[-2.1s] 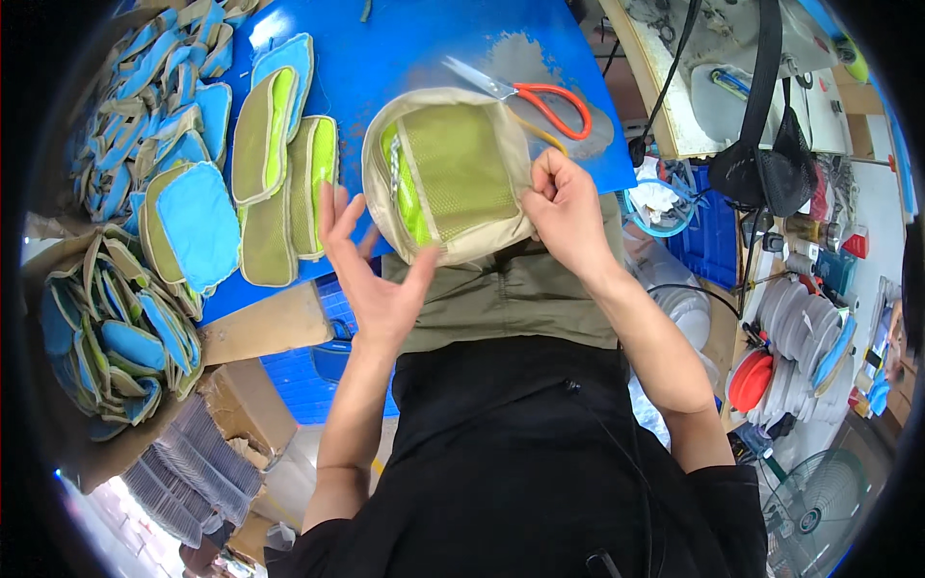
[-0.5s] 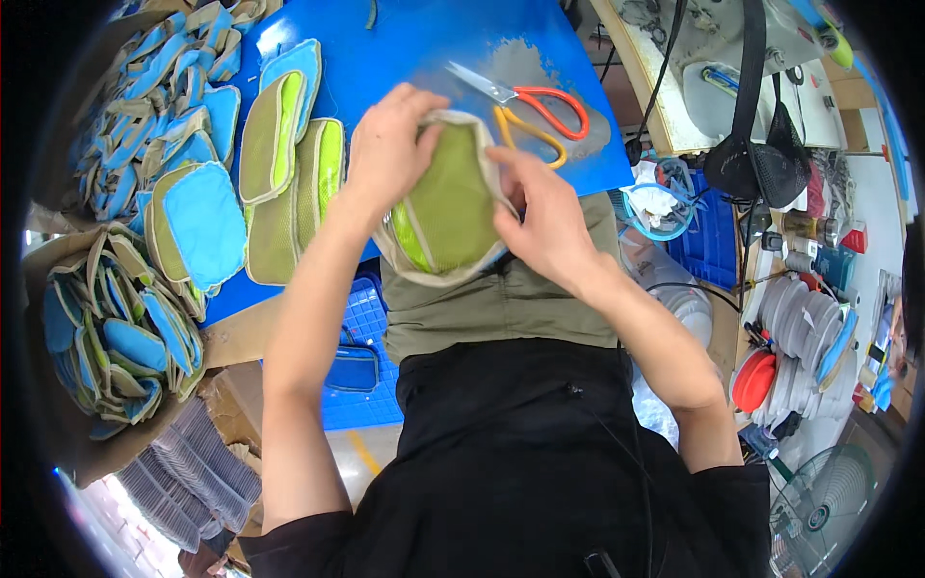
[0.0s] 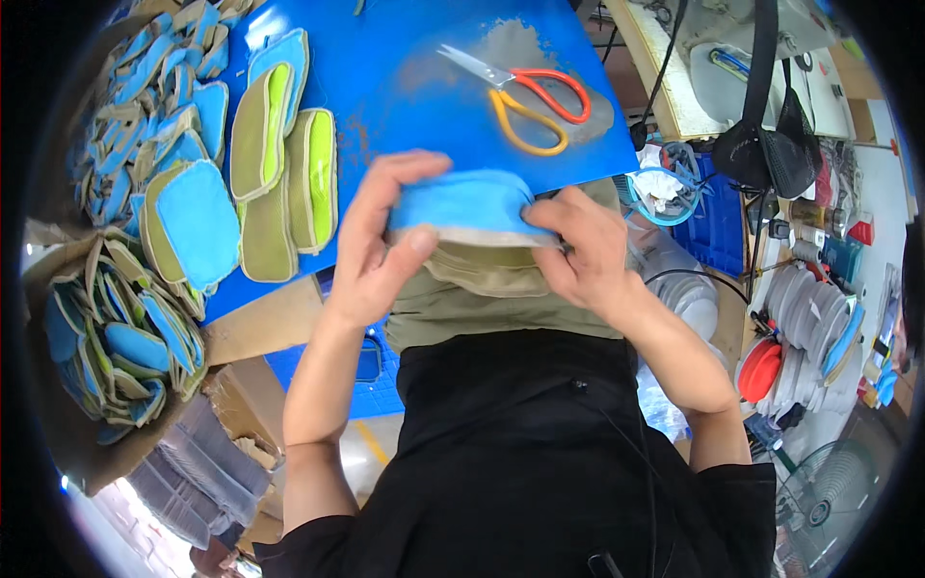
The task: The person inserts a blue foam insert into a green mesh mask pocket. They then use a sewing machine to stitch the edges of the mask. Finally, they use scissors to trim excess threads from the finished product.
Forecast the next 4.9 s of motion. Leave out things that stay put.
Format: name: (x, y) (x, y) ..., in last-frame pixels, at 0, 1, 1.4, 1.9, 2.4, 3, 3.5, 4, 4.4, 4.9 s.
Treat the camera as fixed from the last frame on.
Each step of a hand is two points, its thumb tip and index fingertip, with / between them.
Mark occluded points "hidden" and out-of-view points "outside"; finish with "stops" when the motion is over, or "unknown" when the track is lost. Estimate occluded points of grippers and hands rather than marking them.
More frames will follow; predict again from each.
blue and green mesh pouch: (470, 224) (410, 279) (422, 277) (425, 279) (427, 279) (424, 278) (424, 276) (429, 276) stops
red and yellow handled scissors: (502, 81) (537, 249) (514, 313) (521, 315) (525, 314) (529, 312) (532, 311) (530, 310) (524, 314) (537, 313)
left hand: (449, 227)/(444, 188) (403, 272)/(396, 252) (412, 271)/(403, 253) (414, 273)/(407, 254) (413, 269)/(407, 253) (411, 269)/(405, 253) (409, 262)/(407, 249) (417, 262)/(413, 253) (424, 271)/(419, 254) (425, 272)/(420, 258)
right hand: (540, 237)/(531, 215) (584, 307)/(522, 239) (608, 317)/(516, 326) (608, 308)/(519, 332) (610, 301)/(518, 334) (609, 297)/(519, 332) (615, 289)/(524, 332) (603, 286)/(520, 331) (582, 313)/(514, 335) (602, 288)/(518, 340)

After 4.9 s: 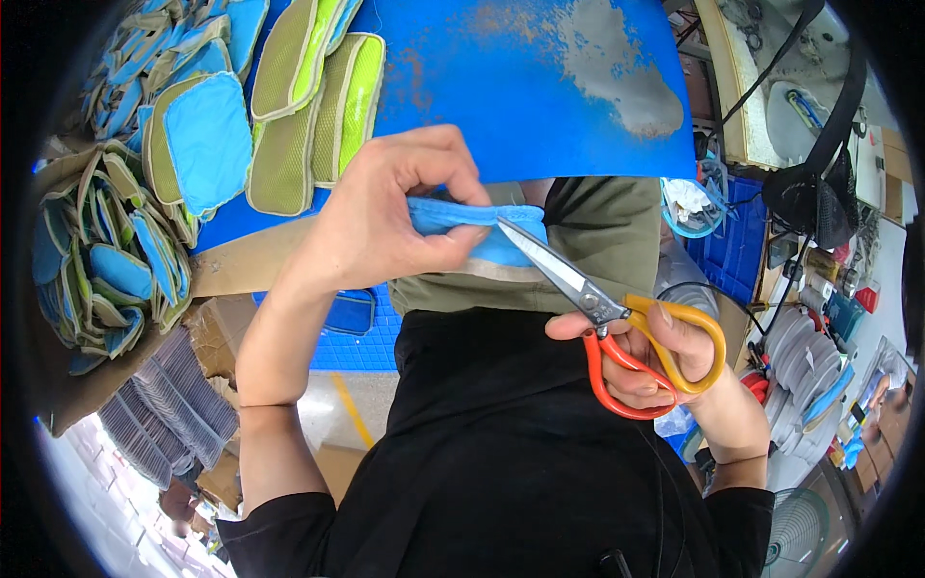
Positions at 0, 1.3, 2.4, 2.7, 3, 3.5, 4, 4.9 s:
blue and green mesh pouch: (484, 241) (481, 234) (446, 244) (446, 254) (448, 250) (481, 246) stops
red and yellow handled scissors: (601, 308) (578, 148) (535, 154) (549, 158) (572, 168) (598, 335) (601, 326) (736, 253)
left hand: (474, 235)/(472, 218) (442, 205)/(469, 185) (415, 215)/(426, 204) (419, 226)/(423, 215) (428, 228)/(427, 203) (456, 235)/(450, 223) (460, 235)/(461, 221) (456, 241)/(458, 229)
right hand: (664, 295)/(553, 328) (520, 224)/(533, 122) (484, 233)/(504, 132) (492, 241)/(510, 140) (511, 245)/(528, 141) (648, 350)/(558, 347) (652, 329)/(559, 344) (737, 297)/(681, 221)

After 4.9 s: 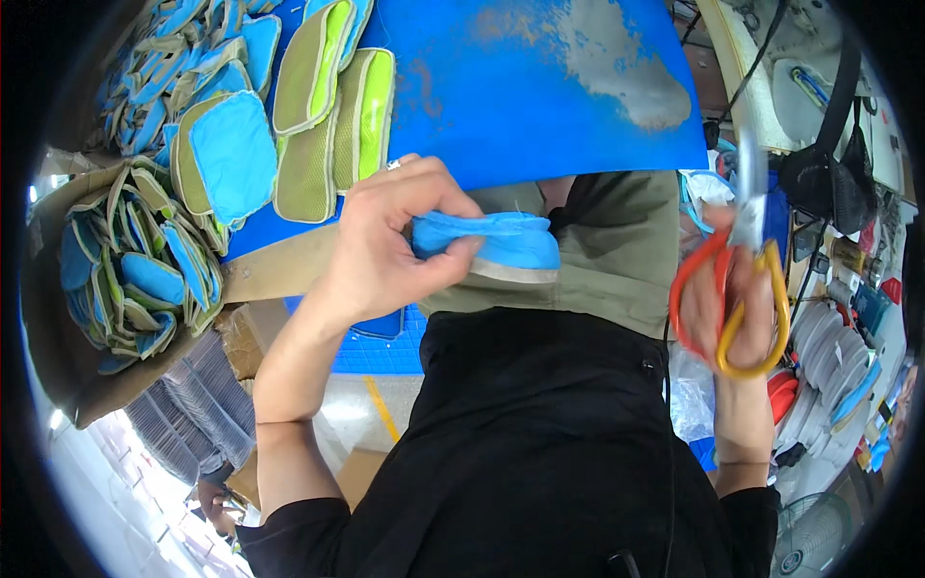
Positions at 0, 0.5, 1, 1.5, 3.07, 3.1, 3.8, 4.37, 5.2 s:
blue and green mesh pouch: (488, 246) (489, 256) (467, 230) (486, 242) (531, 228) stops
red and yellow handled scissors: (744, 238) (546, 184) (565, 171) (551, 178) (576, 324) (576, 325) (572, 320) (566, 329) (574, 325)
left hand: (465, 238)/(466, 227) (464, 231)/(478, 214) (426, 187)/(432, 166) (467, 201)/(469, 196) (476, 187)/(473, 187) (476, 185)/(471, 185) (479, 195)/(473, 196) (472, 177)/(462, 179) (480, 178)/(479, 184)
right hand: (746, 283)/(688, 209) (511, 252)/(524, 158) (518, 240)/(546, 154) (513, 235)/(537, 142) (618, 335)/(535, 352) (619, 334)/(534, 353) (613, 332)/(532, 353) (611, 330)/(524, 362) (622, 327)/(530, 358)

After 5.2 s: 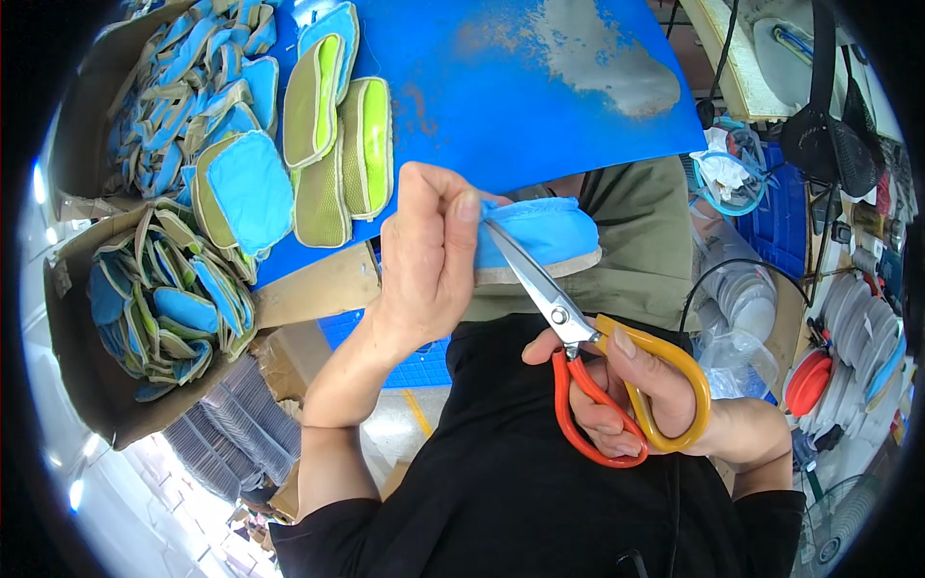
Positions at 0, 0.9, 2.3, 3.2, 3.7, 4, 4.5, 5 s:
blue and green mesh pouch: (526, 240) (532, 240) (539, 242) (506, 256) (517, 255) (516, 256) (525, 252) (514, 250)
red and yellow handled scissors: (571, 324) (595, 160) (586, 328) (588, 186) (581, 321) (574, 321) (594, 315) (589, 198)
small blue fabric scrap: hidden hidden hidden (473, 193) (478, 198) (476, 202) (484, 196) (500, 188)
left hand: (467, 193)/(469, 199) (522, 210)/(517, 198) (489, 210)/(484, 209) (455, 187)/(450, 188) (456, 187)/(450, 186) (454, 190)/(449, 188) (464, 183)/(461, 182) (492, 197)/(488, 192)
right hand: (617, 321)/(533, 359) (561, 235)/(576, 145) (630, 330)/(545, 359) (553, 248)/(568, 166) (628, 321)/(540, 350) (620, 315)/(535, 355) (587, 371)/(580, 305) (558, 249)/(576, 180)

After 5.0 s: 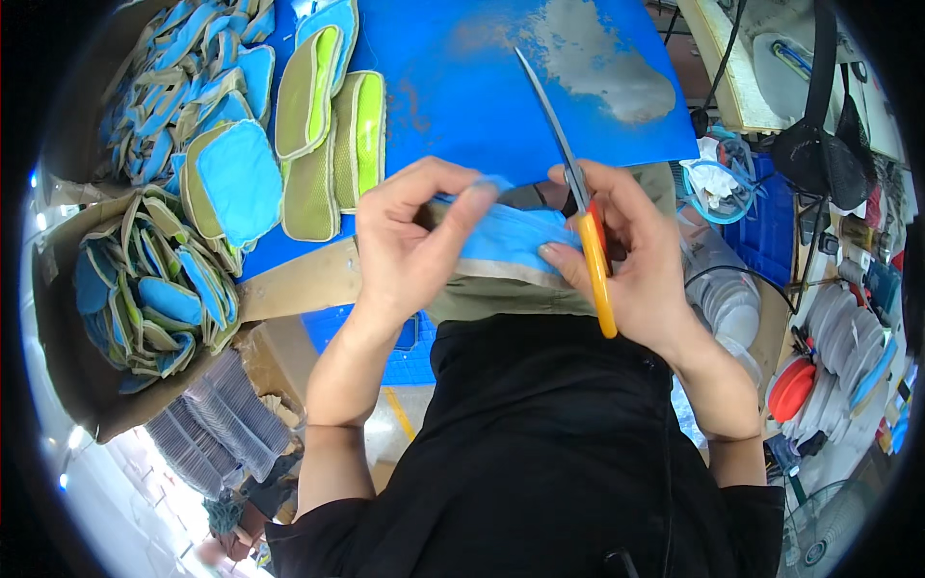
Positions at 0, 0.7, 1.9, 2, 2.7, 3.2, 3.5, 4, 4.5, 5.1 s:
blue and green mesh pouch: (504, 249) (499, 273) (502, 273) (509, 263) (521, 177) (513, 242) (509, 235) (497, 209) (540, 235) (519, 222)
red and yellow handled scissors: (581, 199) (594, 237) (608, 250) (629, 215) (599, 96) (531, 93) (536, 86) (596, 109) (669, 155) (584, 312)
small blue fabric scrap: (493, 186) (484, 203) (487, 192) (489, 176) (504, 116) stops
left hand: (485, 195)/(481, 191) (474, 203)/(479, 213) (484, 179)/(491, 199) (479, 164)/(490, 179) (486, 199)/(496, 141) (492, 165)/(497, 149) (485, 174)/(494, 141) (468, 220)/(468, 179) (517, 241)/(507, 208) (494, 237)/(492, 210)
right hand: (548, 249)/(569, 181) (576, 297)/(567, 223) (600, 281)/(585, 223) (601, 275)/(598, 193) (579, 178)/(598, 69) (513, 140)/(510, 76) (516, 129)/(520, 61) (566, 209)/(572, 84) (622, 212)/(645, 129) (635, 322)/(541, 329)

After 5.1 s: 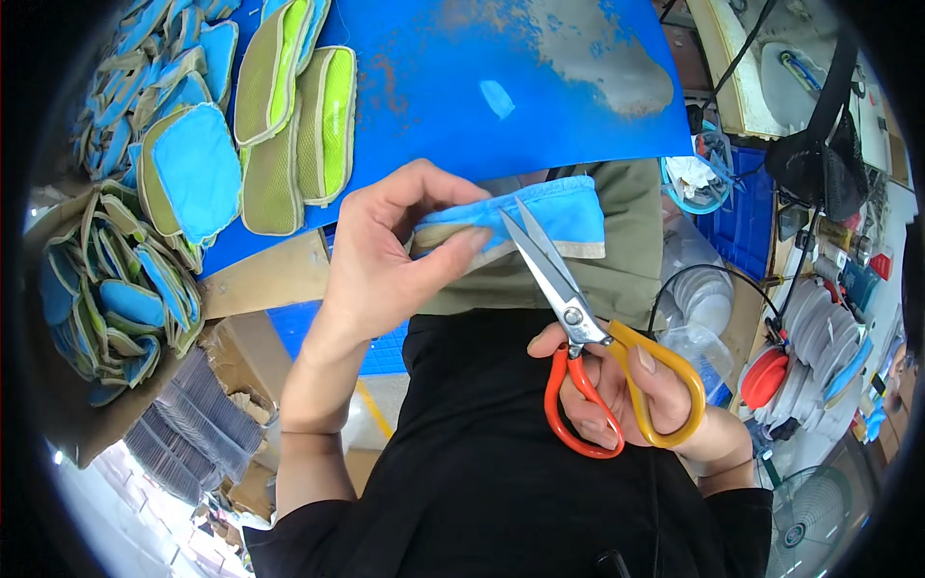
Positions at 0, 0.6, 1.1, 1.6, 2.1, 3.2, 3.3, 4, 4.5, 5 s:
red and yellow handled scissors: (581, 324) (582, 330) (572, 332) (574, 338) (580, 341) (581, 344) (582, 343) (585, 339) stops
left hand: (481, 237)/(479, 206) (472, 236)/(475, 211) (467, 236)/(473, 209) (470, 242)/(481, 217) (472, 246)/(488, 210) (467, 246)/(493, 211) (466, 247)/(492, 212) (462, 244)/(493, 207) stops
right hand: (639, 338)/(532, 338) (639, 342)/(529, 346) (627, 343)/(524, 355) (617, 357)/(529, 363) (629, 350)/(533, 367) (629, 356)/(536, 371) (629, 353)/(534, 371) (633, 352)/(540, 366) (636, 343)/(544, 364) (633, 342)/(543, 363)

